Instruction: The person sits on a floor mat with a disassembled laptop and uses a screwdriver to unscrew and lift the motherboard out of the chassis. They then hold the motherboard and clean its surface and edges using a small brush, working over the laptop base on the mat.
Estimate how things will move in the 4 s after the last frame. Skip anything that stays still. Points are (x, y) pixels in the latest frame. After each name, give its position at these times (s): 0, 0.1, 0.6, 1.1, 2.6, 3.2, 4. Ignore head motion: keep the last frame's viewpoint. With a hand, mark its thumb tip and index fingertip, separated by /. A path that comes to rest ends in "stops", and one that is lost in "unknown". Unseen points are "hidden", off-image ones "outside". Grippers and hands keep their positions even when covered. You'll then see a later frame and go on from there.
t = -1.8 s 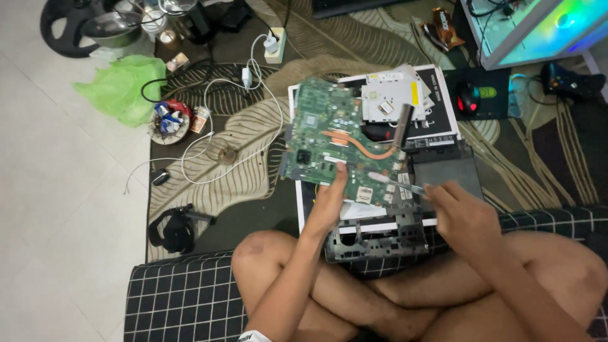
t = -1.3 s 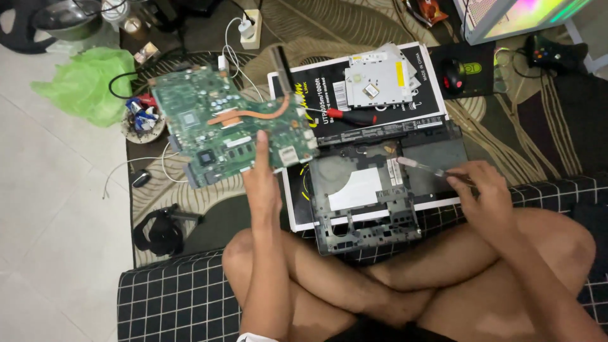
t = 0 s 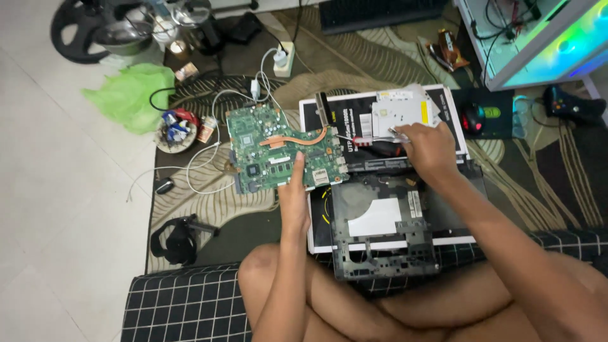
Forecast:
green laptop motherboard: (283, 150) (284, 150) (353, 182) (360, 208) (377, 223) stops
toothbrush with red and white bristles: (388, 140) (390, 141) (467, 219) (459, 232) (445, 201) (442, 197) (405, 207)
small wireless card with white label: (394, 132) hidden hidden hidden (401, 199) (413, 213) (408, 195)
left hand: (301, 149)/(294, 148) (303, 149)/(296, 149) (368, 204)/(368, 192) (368, 228)/(374, 222) (389, 200)/(389, 193) (404, 211)/(405, 203) (400, 203)/(406, 200)
right hand: (407, 145)/(398, 131) (411, 147)/(403, 137) (456, 255)/(447, 244) (443, 259)/(435, 255) (462, 221)/(454, 205) (451, 217)/(447, 204) outside

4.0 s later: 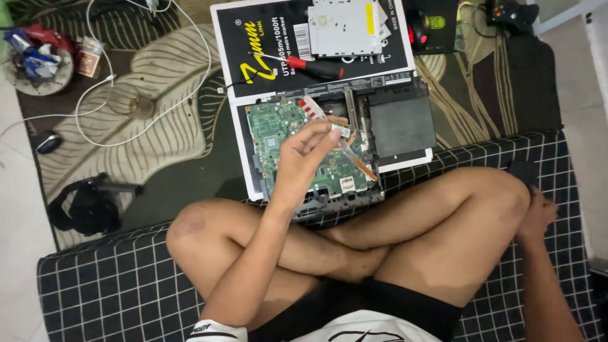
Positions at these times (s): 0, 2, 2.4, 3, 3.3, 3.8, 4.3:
toothbrush with red and white bristles: (340, 141) (328, 139) (353, 172) (362, 144) (365, 134) (366, 133) (345, 145)
small wireless card with white label: (340, 130) (323, 116) (357, 158) (322, 129) (323, 135) (316, 124) (317, 120)
left hand: (334, 137)/(341, 132) (321, 127)/(320, 119) (348, 166)/(357, 155) (316, 142)/(320, 128) (316, 143)/(320, 129) (311, 133)/(313, 109) (311, 129)/(312, 120)

